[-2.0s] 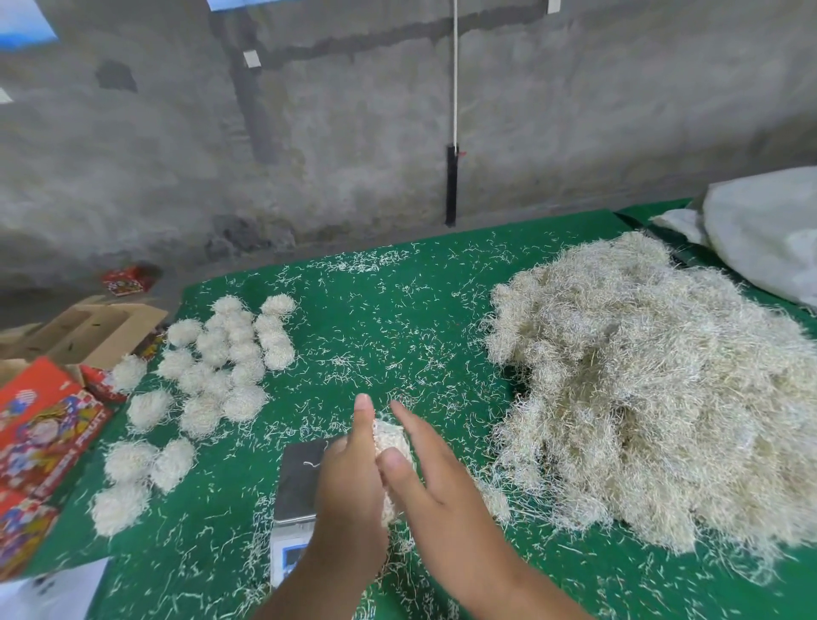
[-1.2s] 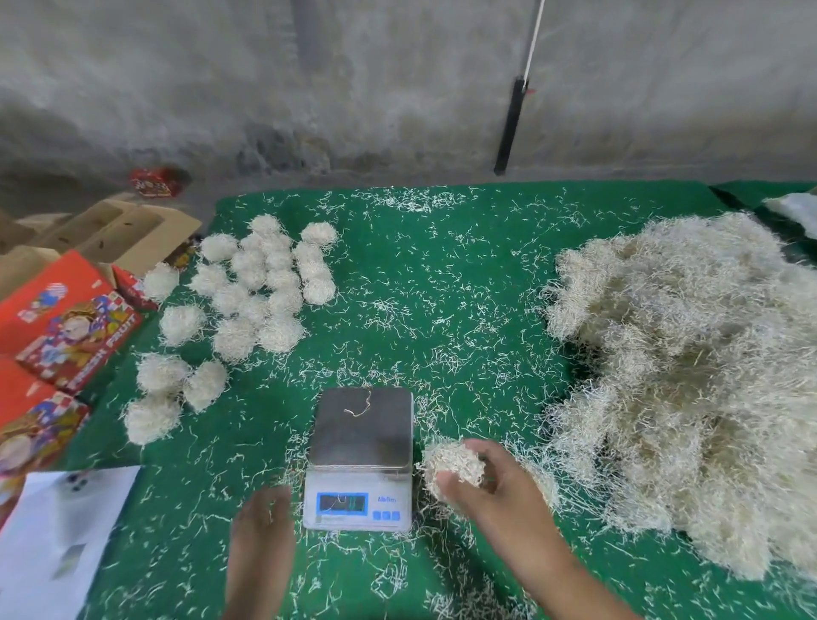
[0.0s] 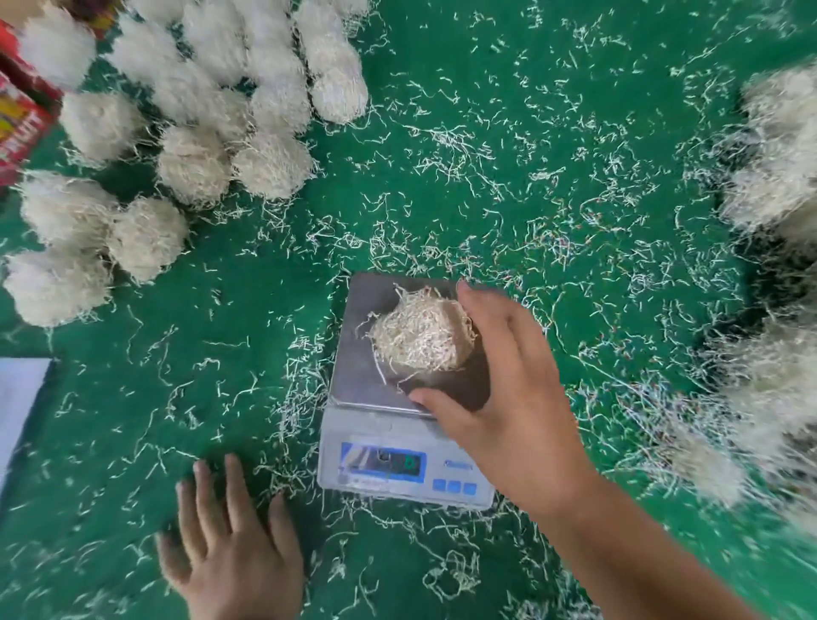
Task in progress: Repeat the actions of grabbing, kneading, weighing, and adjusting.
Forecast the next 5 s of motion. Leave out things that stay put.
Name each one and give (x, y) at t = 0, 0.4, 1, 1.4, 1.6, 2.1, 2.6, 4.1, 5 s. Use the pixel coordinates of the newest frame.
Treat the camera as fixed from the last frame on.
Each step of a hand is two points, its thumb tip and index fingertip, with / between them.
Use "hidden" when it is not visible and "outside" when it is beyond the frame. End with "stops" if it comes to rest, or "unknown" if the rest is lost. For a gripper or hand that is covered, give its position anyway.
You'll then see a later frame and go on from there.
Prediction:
ball of pale shredded strands: (423, 334) (423, 334) (423, 334) (423, 334) (423, 334) hidden hidden (291, 0) (291, 0)
left hand: (276, 492)/(226, 455) (265, 500)/(215, 459) (272, 505)/(220, 464) stops
right hand: (417, 391)/(463, 288) (472, 545)/(507, 503) (461, 551)/(515, 496) (466, 560)/(521, 498) (433, 477)/(502, 398) unknown

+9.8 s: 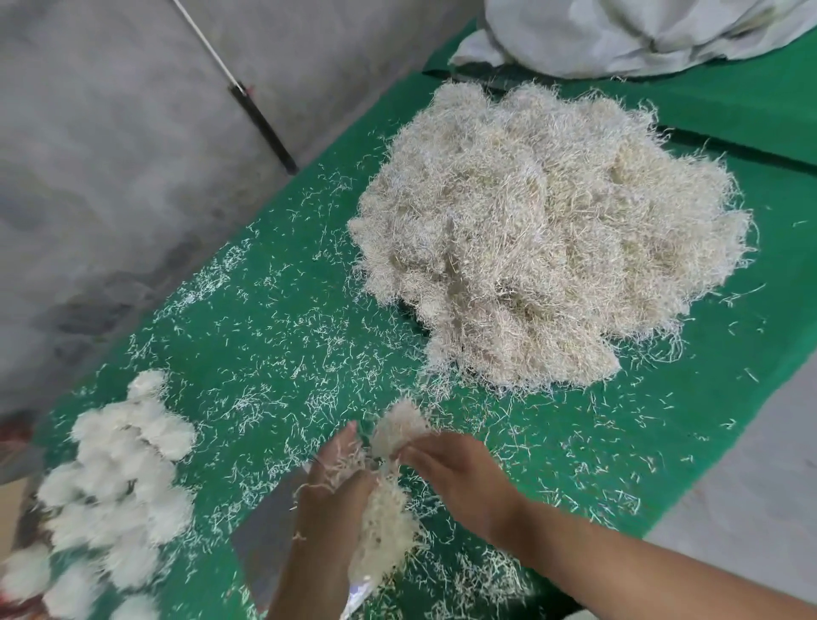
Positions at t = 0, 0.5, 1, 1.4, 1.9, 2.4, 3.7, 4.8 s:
ball of pale shredded strands: hidden (393, 487) (373, 461) (347, 438) (352, 479) (273, 496) (382, 480) (424, 475)
right hand: (407, 449)/(396, 473) (493, 415)/(462, 437) (366, 399)/(334, 422) (386, 386)/(326, 434) (318, 339)/(309, 374) (271, 382)/(261, 306) (361, 365)/(381, 435) (401, 357)/(395, 392)

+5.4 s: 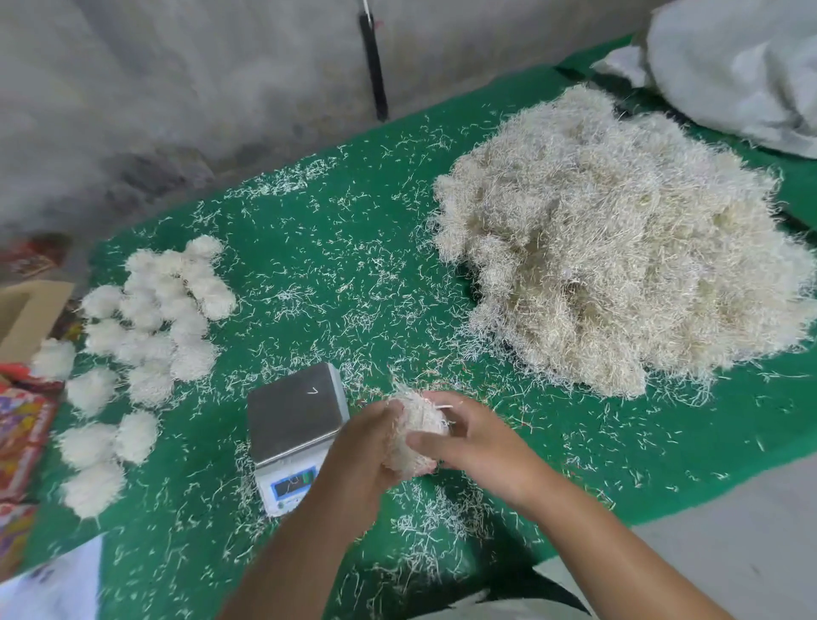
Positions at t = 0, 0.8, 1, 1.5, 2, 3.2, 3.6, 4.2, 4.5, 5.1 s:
ball of pale shredded strands: (415, 432) (256, 408) (271, 409) (256, 414) (256, 414) (294, 415) (288, 497) (287, 492) (314, 468) (375, 432)
left hand: (402, 405)/(411, 408) (259, 424)/(256, 411) (271, 411)/(259, 400) (190, 467)/(192, 457) (186, 478)/(189, 466) (303, 438)/(295, 399) (288, 484)/(315, 464) (313, 486)/(290, 456) (336, 458)/(323, 440) (389, 421)/(380, 417)
right hand: (407, 434)/(411, 398) (363, 484)/(368, 489) (375, 504)/(380, 507) (355, 472)/(356, 475) (356, 466)/(355, 466) (444, 515)/(441, 519) (322, 482)/(340, 455) (313, 471)/(339, 492) (345, 445)/(372, 467) (423, 402)/(428, 410)

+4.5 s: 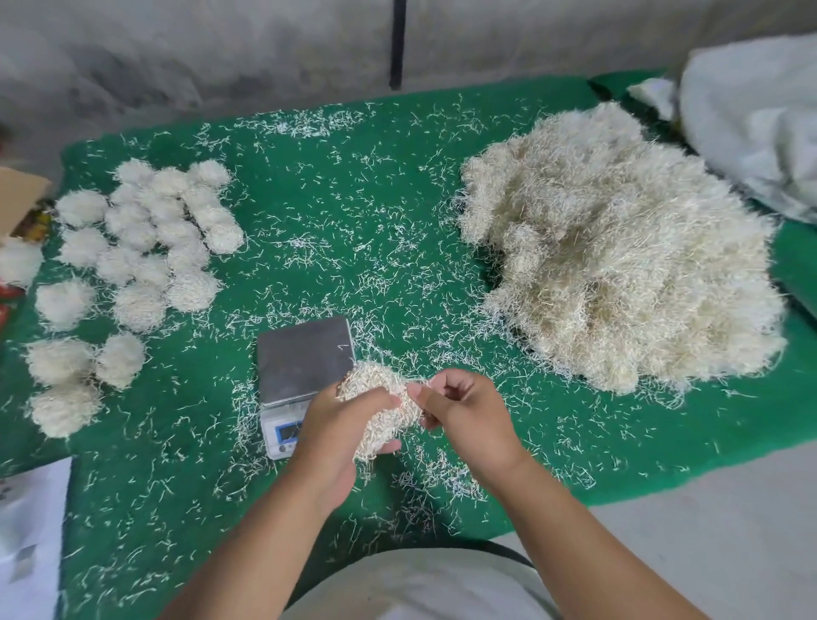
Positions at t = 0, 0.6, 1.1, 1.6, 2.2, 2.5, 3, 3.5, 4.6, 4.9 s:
ball of pale shredded strands: (377, 405) (431, 382) (385, 431) (402, 426) (408, 419) (338, 435) (376, 425) (323, 411) (385, 404) (440, 402)
left hand: (404, 398)/(382, 381) (448, 373)/(436, 369) (397, 432)/(393, 415) (428, 431)/(410, 405) (418, 411)/(410, 415) (354, 432)/(343, 426) (390, 428)/(376, 415) (339, 416)/(333, 417) (391, 425)/(367, 351) (406, 404)/(401, 371)
right hand: (411, 388)/(431, 413) (482, 361)/(482, 370) (596, 337)/(589, 337) (505, 357)/(500, 331) (468, 387)/(462, 378) (579, 361)/(572, 359) (443, 378)/(434, 349) (525, 360)/(522, 379) (369, 374)/(336, 380) (428, 371)/(421, 381)

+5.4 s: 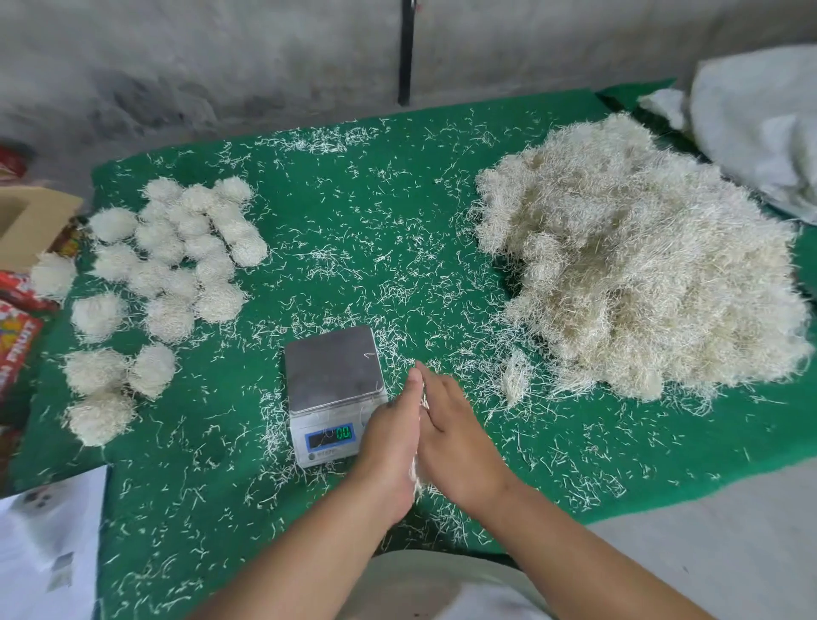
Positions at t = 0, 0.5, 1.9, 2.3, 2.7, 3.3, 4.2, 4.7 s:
ball of pale shredded strands: (417, 447) (307, 395) (307, 374) stops
small tuft of pale shredded strands: (514, 378) (514, 378) (514, 378) (514, 378) (514, 378) (518, 372) (482, 405) (413, 391)
left hand: (418, 366)/(434, 392) (305, 343)/(312, 382) (244, 423)/(247, 411) (262, 412)/(263, 398) (295, 420)/(297, 407) (371, 450)/(371, 440) (488, 413)/(484, 397) (387, 390)/(403, 375)
right hand: (412, 397)/(399, 371) (491, 447)/(466, 460) (454, 484)/(436, 490) (464, 489)/(448, 495) (481, 488)/(467, 491) (508, 409)/(506, 388) (523, 408)/(507, 420) (450, 365)/(436, 364)

